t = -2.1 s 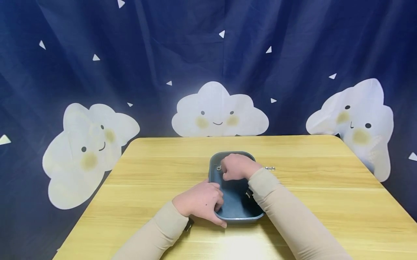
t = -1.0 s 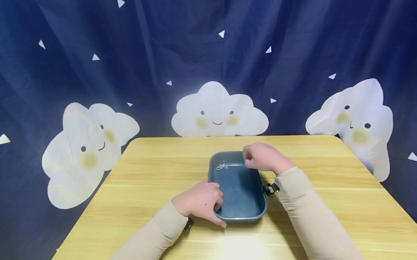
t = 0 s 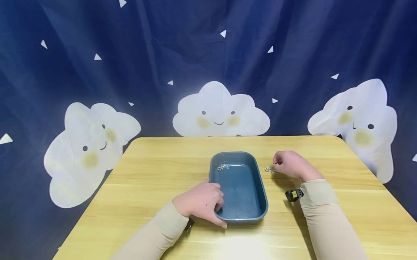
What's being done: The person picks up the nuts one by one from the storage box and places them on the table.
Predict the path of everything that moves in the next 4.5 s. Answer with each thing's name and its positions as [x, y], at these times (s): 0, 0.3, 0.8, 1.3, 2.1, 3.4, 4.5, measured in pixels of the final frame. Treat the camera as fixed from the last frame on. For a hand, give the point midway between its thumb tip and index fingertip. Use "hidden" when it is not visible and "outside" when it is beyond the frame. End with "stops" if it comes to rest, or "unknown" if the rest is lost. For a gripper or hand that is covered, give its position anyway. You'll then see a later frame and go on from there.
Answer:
right hand: [276, 167] [278, 169] [278, 169] [277, 170] [260, 162] [228, 168] [231, 172]

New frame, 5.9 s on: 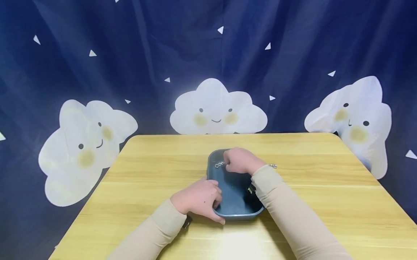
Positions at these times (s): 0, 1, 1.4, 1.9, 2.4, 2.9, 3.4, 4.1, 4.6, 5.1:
right hand: [228, 166] [253, 159] [262, 163] [266, 168] [266, 170] [266, 170] [265, 168] [259, 164] [247, 164] [232, 163]

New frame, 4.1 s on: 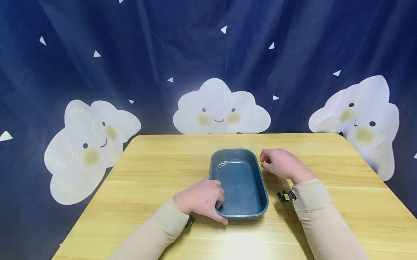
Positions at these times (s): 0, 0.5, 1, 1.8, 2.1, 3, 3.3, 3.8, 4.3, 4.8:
right hand: [263, 164] [250, 165] [235, 164] [225, 166] [225, 166] [231, 170] [231, 172] [230, 169] [233, 166] [243, 160]

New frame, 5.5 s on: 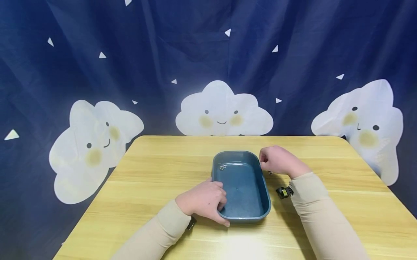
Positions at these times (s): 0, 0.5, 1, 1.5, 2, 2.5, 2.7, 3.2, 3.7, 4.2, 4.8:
right hand: [264, 164] [273, 170] [274, 173] [273, 174] [273, 172] [268, 167] [263, 165] [244, 163] [231, 167] [227, 168] [225, 169]

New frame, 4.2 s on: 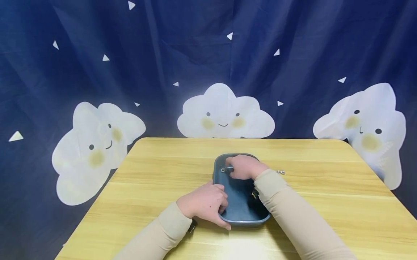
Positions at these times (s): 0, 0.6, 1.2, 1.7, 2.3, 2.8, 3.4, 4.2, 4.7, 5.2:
small silver nut: [226, 169] [226, 169] [228, 171] [229, 171] [228, 171] hidden hidden [275, 169] [278, 174] [279, 175]
right hand: [228, 170] [226, 171] [229, 175] [231, 176] [229, 172] [239, 168] [256, 163] [276, 170] [279, 176] [280, 177]

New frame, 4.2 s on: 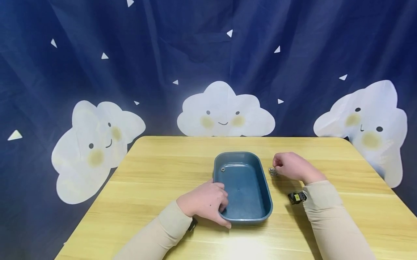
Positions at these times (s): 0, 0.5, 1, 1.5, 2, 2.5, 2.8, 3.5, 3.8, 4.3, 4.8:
small silver nut: [275, 168] [278, 173] [279, 174] [279, 174] hidden hidden hidden hidden [280, 175] stops
right hand: [276, 168] [280, 175] [280, 175] [280, 173] [276, 169] [259, 166] [248, 165] [230, 168] [226, 170] [224, 174] [228, 176]

